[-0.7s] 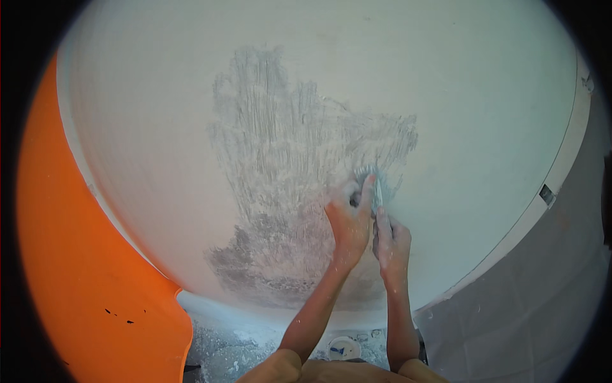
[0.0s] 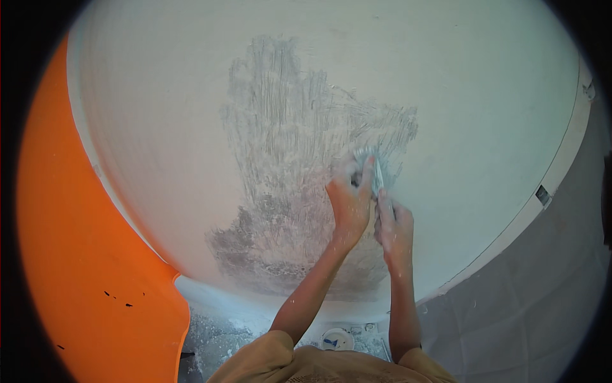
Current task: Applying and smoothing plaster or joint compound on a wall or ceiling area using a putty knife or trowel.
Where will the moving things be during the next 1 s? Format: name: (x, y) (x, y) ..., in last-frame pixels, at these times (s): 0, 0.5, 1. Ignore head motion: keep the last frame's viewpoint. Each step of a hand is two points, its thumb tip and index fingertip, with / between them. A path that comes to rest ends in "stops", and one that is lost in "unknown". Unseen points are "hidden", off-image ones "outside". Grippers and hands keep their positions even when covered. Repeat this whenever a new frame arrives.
metal putty knife: (376, 173) (379, 153) (315, 300)
left hand: (370, 161)/(366, 181) (374, 148)/(367, 169) (315, 293)/(320, 298)
right hand: (382, 191)/(372, 207) (385, 176)/(375, 194) (370, 367)/(378, 374)

